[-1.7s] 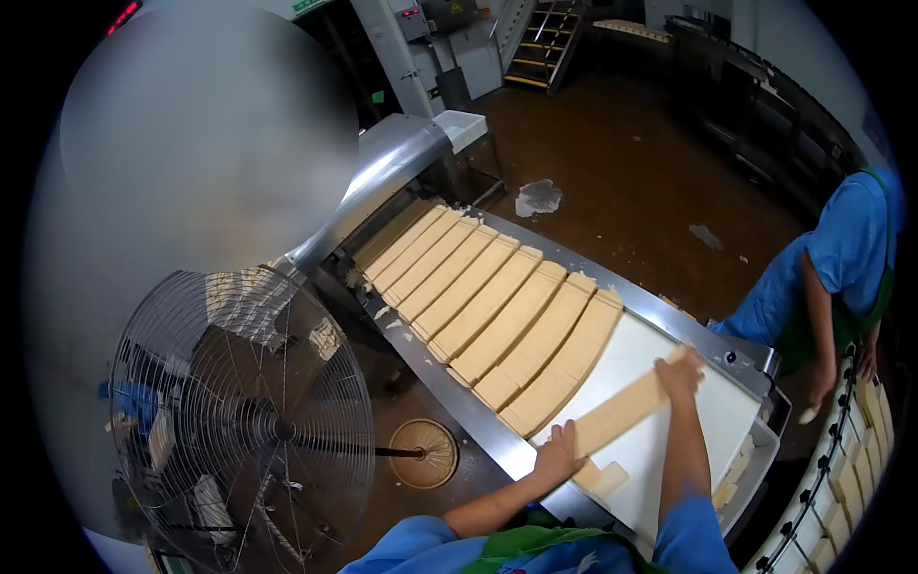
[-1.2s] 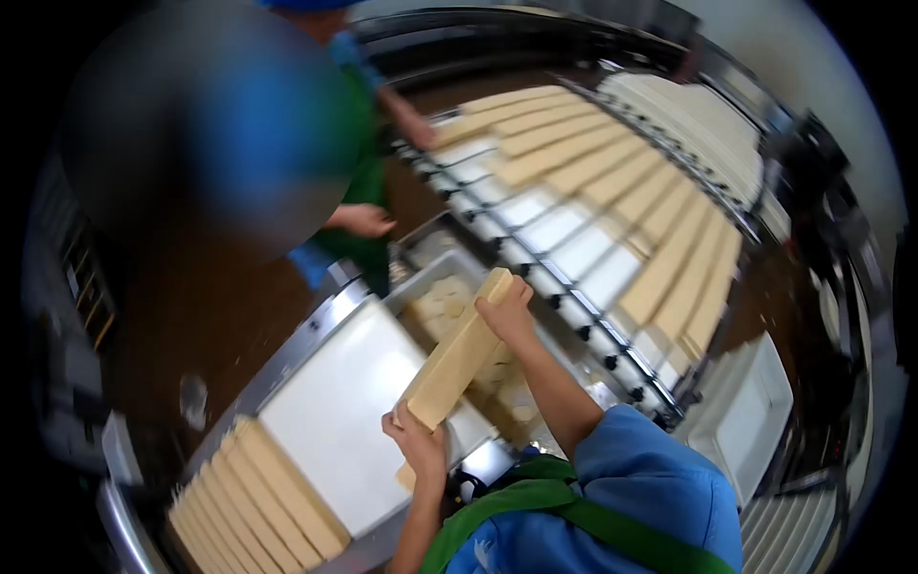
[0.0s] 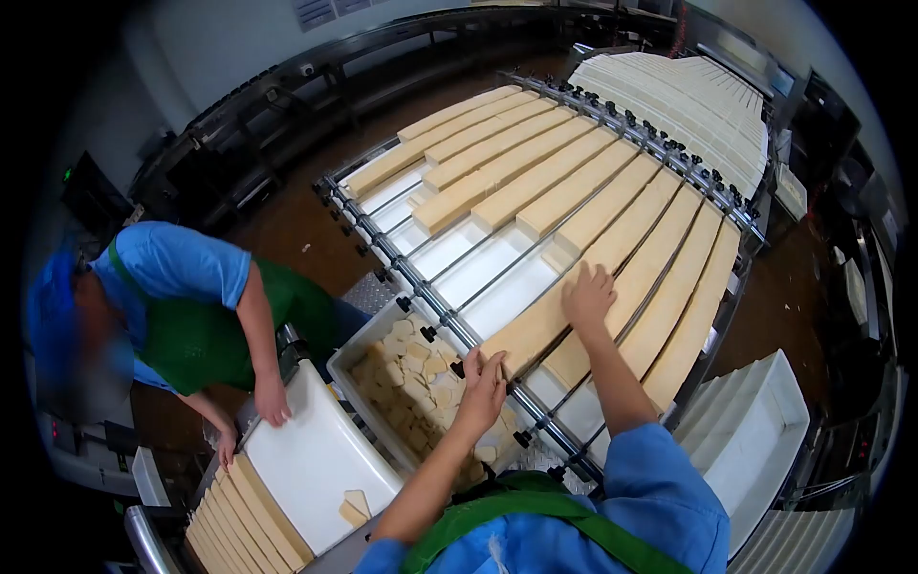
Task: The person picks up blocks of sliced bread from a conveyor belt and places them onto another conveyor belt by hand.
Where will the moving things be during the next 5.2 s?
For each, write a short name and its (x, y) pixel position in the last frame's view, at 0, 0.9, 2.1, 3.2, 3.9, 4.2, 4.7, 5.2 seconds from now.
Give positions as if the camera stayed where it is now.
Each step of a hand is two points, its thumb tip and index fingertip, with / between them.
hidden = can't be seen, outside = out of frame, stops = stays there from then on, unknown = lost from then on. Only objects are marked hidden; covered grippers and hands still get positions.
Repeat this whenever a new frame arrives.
long block of sliced bread: (536, 326) (551, 313) (551, 313) (551, 313) (551, 313) (551, 313) (551, 313) hidden
long block of sliced bread: (257, 519) hidden (267, 499) (303, 472) (438, 347) (482, 311) (512, 290) (522, 278)
left hand: (502, 384)/(500, 353) (388, 506)/(379, 497) (289, 540)/(273, 553) (317, 531)/(292, 523) (393, 408)/(360, 377) (431, 368)/(413, 335) (467, 339)/(456, 310) (415, 388)/(399, 365)
right hand: (572, 285)/(586, 268) (484, 369)/(481, 363) (335, 454)/(327, 452) (264, 438)/(269, 405) (486, 285)/(521, 279) (539, 249)/(557, 253) (546, 248)/(564, 233) (479, 313)/(502, 279)

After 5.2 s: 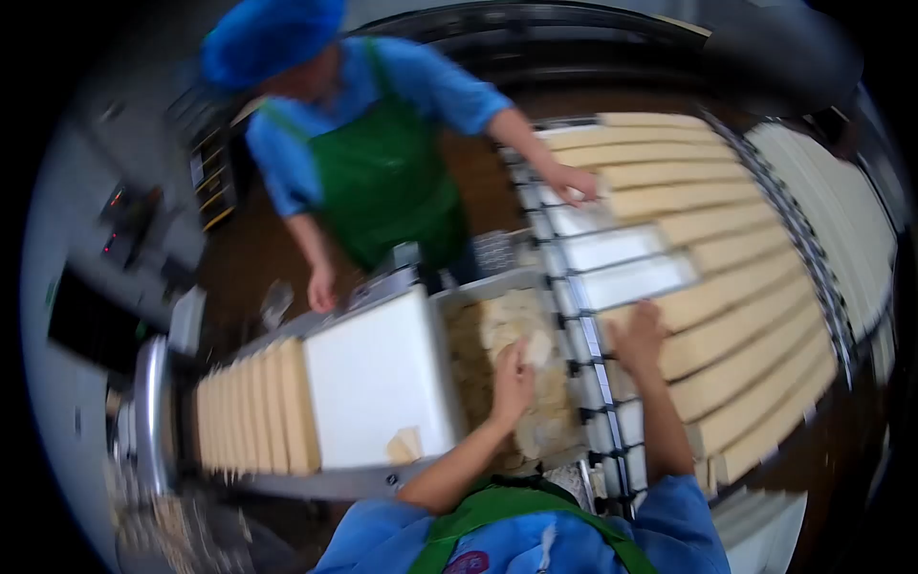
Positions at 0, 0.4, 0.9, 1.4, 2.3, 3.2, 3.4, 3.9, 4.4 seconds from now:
long block of sliced bread: (272, 408) (272, 408) (272, 408) (291, 404) (333, 398) (559, 313) (589, 287) (612, 284) (630, 279)
left hand: (527, 367)/(523, 339) (419, 427)/(415, 417) (290, 465)/(278, 465) (296, 453)/(274, 455) (316, 449)/(298, 435) (497, 363)/(477, 317) (537, 318)/(528, 276) (564, 309)/(561, 276) (587, 306)/(592, 275)
right hand: (611, 324)/(644, 303) (548, 366)/(557, 336) (351, 464)/(339, 451) (267, 417)/(261, 403) (312, 350)/(329, 322) (626, 269)/(662, 277) (649, 261)/(670, 269) (679, 254)/(688, 258) (690, 259)/(700, 260)

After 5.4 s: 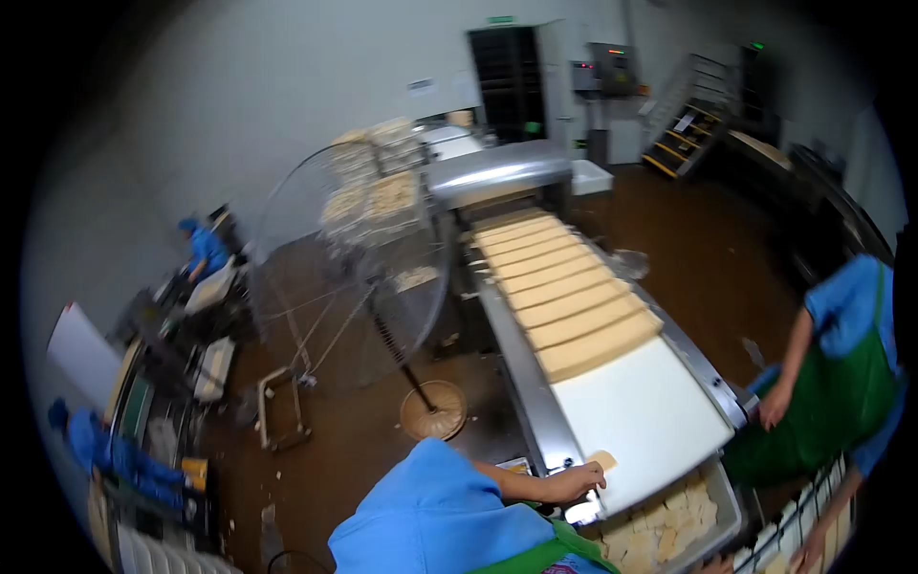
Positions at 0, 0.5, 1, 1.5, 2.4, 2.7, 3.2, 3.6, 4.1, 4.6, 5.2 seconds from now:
long block of sliced bread: (602, 347) (602, 347) (602, 347) (602, 347) (602, 347) (602, 347) (612, 353) (611, 364) (660, 434) outside outside

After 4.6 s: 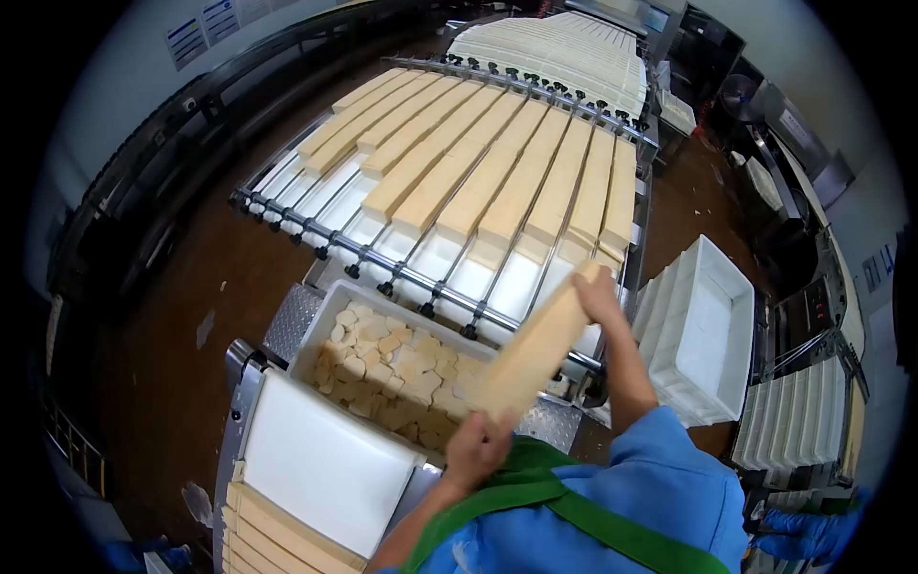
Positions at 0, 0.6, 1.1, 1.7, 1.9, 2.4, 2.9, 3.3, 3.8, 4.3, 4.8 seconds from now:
long block of sliced bread: (538, 347) (590, 332) (598, 306) hidden hidden hidden hidden hidden (622, 270) (622, 270) hidden
long block of sliced bread: (291, 531) (291, 531) (291, 531) (291, 531) (291, 531) (303, 503) (307, 499) (320, 499) (322, 439) (312, 243) (315, 189)
left hand: (504, 437)/(505, 414) (576, 411)/(589, 398) (599, 360)/(601, 346) (446, 406)/(425, 394) (396, 467)/(367, 470) (366, 534)/(348, 560) (356, 539)/(339, 558) (359, 536)/(336, 552) (354, 494)/(317, 502) (309, 306)/(269, 288) (289, 232)/(274, 213)
right hand: (573, 275)/(594, 271) (606, 260)/(610, 256) (602, 284)/(606, 261) (560, 350)/(552, 330) (543, 349)/(535, 331) (377, 426)/(355, 412) (245, 496)/(223, 474) (255, 487)/(240, 464) (286, 405)/(292, 365) (329, 179)/(356, 160) (342, 155)/(358, 147)

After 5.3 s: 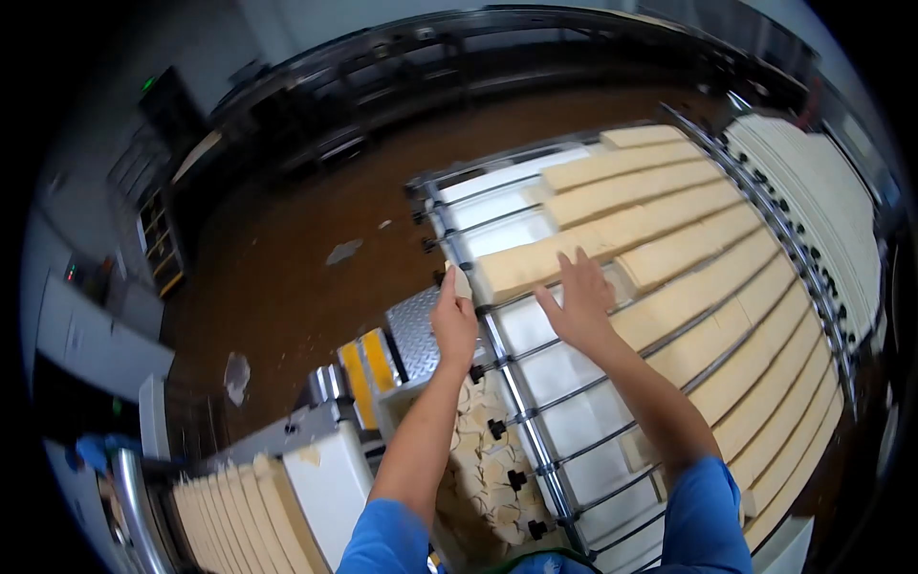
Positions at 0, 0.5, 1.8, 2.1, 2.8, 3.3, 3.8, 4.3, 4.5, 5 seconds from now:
long block of sliced bread: (287, 517) (287, 517) (368, 505) (276, 480) (298, 517) (326, 480) (331, 475) (499, 323) (517, 315) (559, 305)
small bunch of bread slices: hidden hidden hidden (192, 461) (188, 535) outside hidden hidden hidden hidden
left hand: (461, 299)/(451, 268) (384, 538)/(346, 524) outside/(329, 565) (329, 561)/(283, 545) outside/(339, 551) outside/(341, 543) (369, 547)/(315, 522) (455, 396)/(417, 355) (472, 370)/(460, 323) (503, 342)/(516, 308)
right hand: (540, 294)/(565, 257) (474, 491)/(473, 449) (323, 477)/(343, 445) outside/(172, 552) unknown

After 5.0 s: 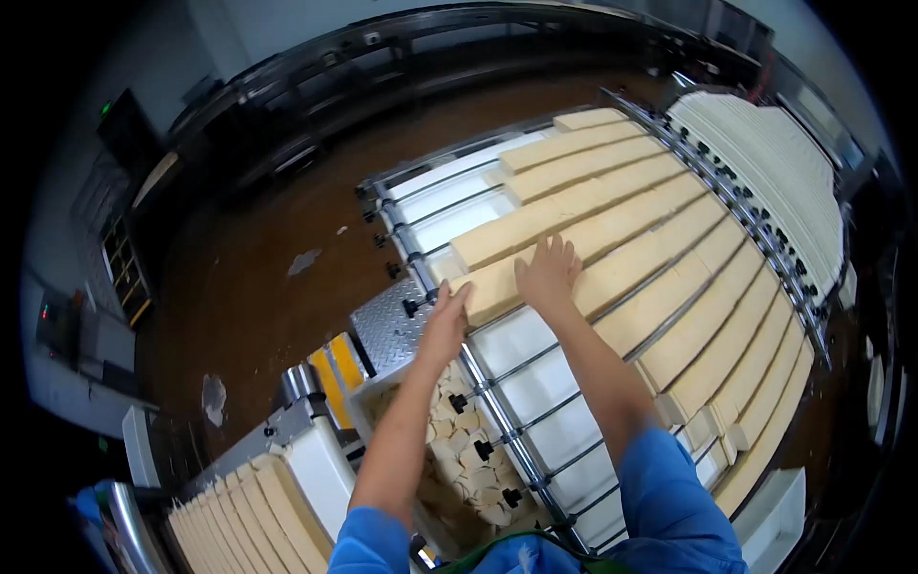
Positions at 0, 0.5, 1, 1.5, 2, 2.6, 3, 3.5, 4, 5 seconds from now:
long block of sliced bread: (294, 515) (294, 515) (325, 520) (281, 535) (290, 543) (407, 522) (636, 549) (691, 507) (702, 496) hidden
long block of sliced bread: (273, 522) (273, 522) (273, 522) (261, 544) (275, 532) (275, 532) (275, 532) (275, 532) (275, 532) (305, 529)
row of sliced bread blocks: (222, 534) (222, 534) (222, 534) (225, 555) stops
left hand: (459, 320)/(467, 287) (385, 542)/(367, 528) (362, 570)/(349, 553) outside/(299, 563) outside (371, 572)/(336, 552) outside (625, 562)/(646, 540) (501, 568)/(464, 543) outside
right hand: (525, 263)/(552, 237) (396, 460)/(391, 422) (274, 479)/(273, 449) (240, 501)/(235, 473) (247, 509)/(248, 485) (423, 494)/(474, 472) (701, 486)/(711, 482) (734, 451)/(751, 437) (648, 443)/(679, 417) (246, 502)/(248, 478)

